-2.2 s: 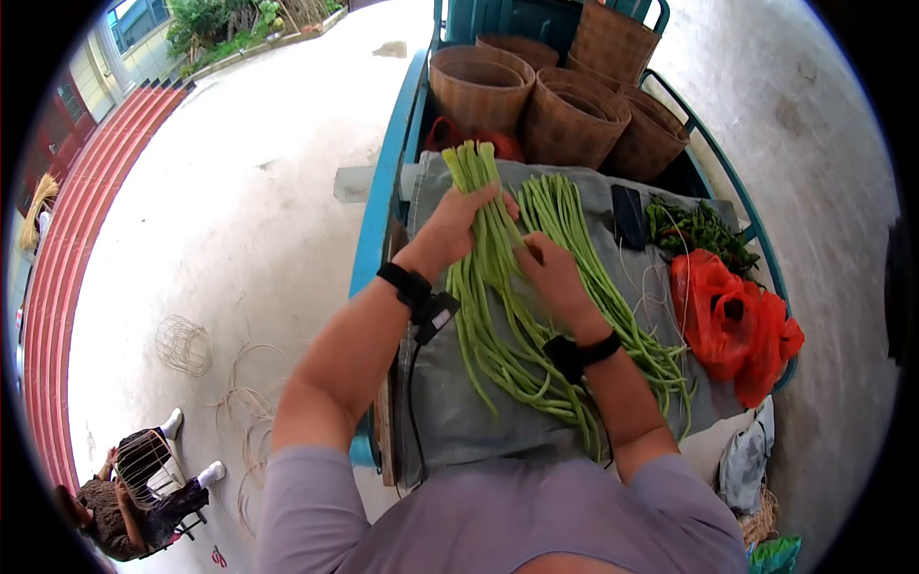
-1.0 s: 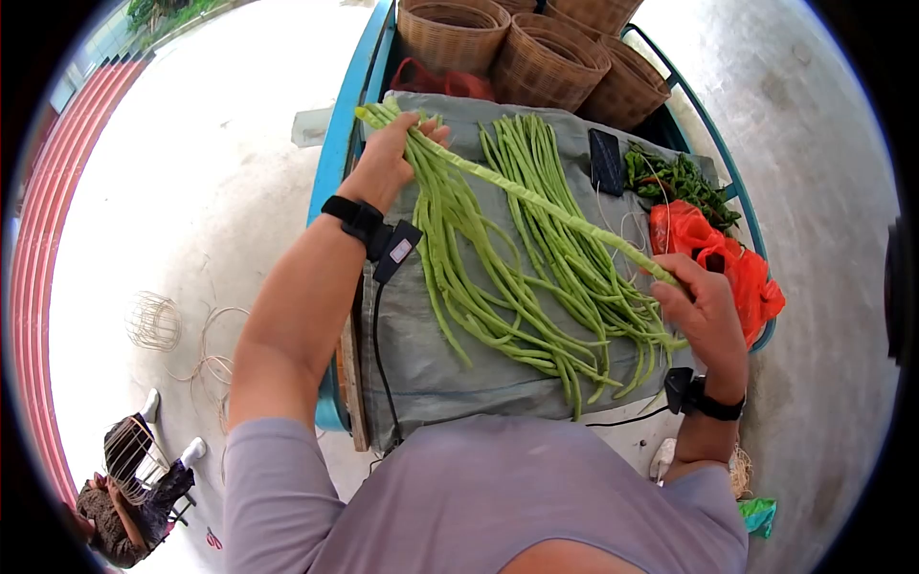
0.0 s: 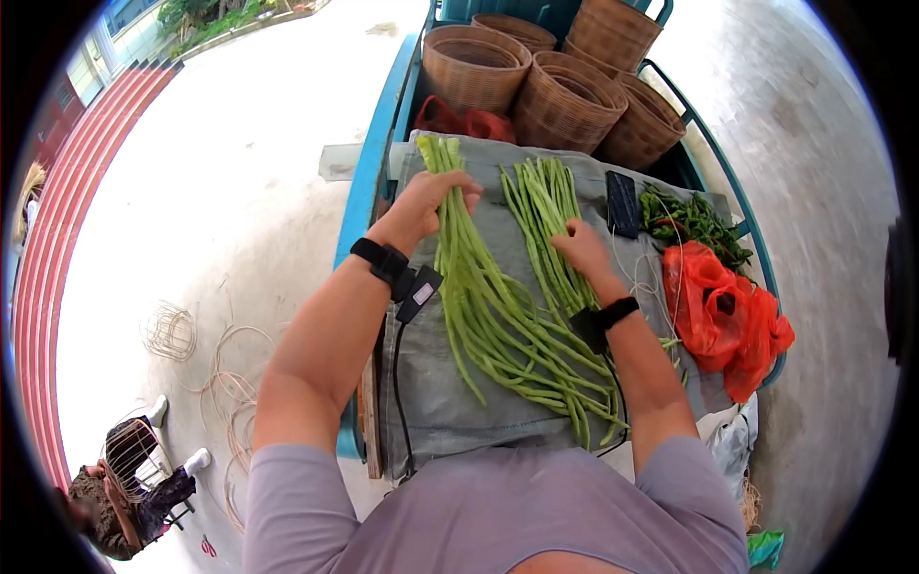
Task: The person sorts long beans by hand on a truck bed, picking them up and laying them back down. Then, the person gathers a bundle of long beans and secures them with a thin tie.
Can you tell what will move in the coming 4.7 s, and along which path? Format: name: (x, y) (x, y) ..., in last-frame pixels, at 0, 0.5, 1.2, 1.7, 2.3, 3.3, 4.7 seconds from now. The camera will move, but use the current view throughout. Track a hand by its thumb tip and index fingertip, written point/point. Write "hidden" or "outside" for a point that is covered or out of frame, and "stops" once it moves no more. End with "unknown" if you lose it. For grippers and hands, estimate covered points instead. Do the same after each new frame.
bundle of long green beans: (477, 284) (477, 279) (479, 264) (481, 259) (487, 263) (500, 276) (483, 260)
left hand: (467, 177)/(470, 182) (478, 169)/(480, 172) (493, 170)/(497, 162) (495, 166)/(504, 169) (494, 154)/(496, 157) (453, 156)/(447, 167) (492, 166)/(500, 174)
right hand: (552, 240)/(569, 240) (543, 252)/(540, 233) (526, 271)/(524, 249) (514, 233)/(514, 213) (478, 257)/(490, 217) (624, 347)/(621, 339) (527, 252)/(531, 237)

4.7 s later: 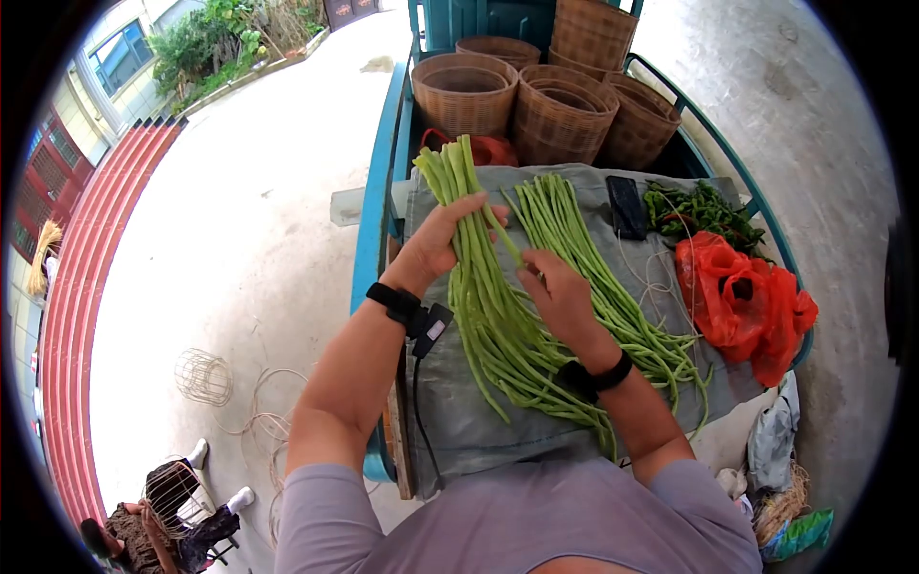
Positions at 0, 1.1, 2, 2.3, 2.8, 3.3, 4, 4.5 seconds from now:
bundle of long green beans: (485, 287) (490, 308) (496, 317) (503, 311) (496, 308) (490, 304) (482, 310) (477, 314)
thin pale tie: (649, 283) (649, 283) (655, 291) (647, 291) (624, 249) (525, 235) (465, 206) (470, 191)
left hand: (481, 197)/(491, 203) (474, 188)/(470, 199) (470, 205)/(465, 213) (477, 205)/(477, 207) (483, 205)/(486, 207) (486, 209)/(493, 198) (508, 219)/(512, 224) (514, 232)/(520, 251)
right hand: (525, 274)/(528, 259) (484, 303)/(523, 245) (664, 305)/(669, 300) (660, 301)/(662, 301) (624, 238)/(619, 240) (524, 224)/(511, 231) (476, 220)/(471, 215) (519, 146)/(491, 143)

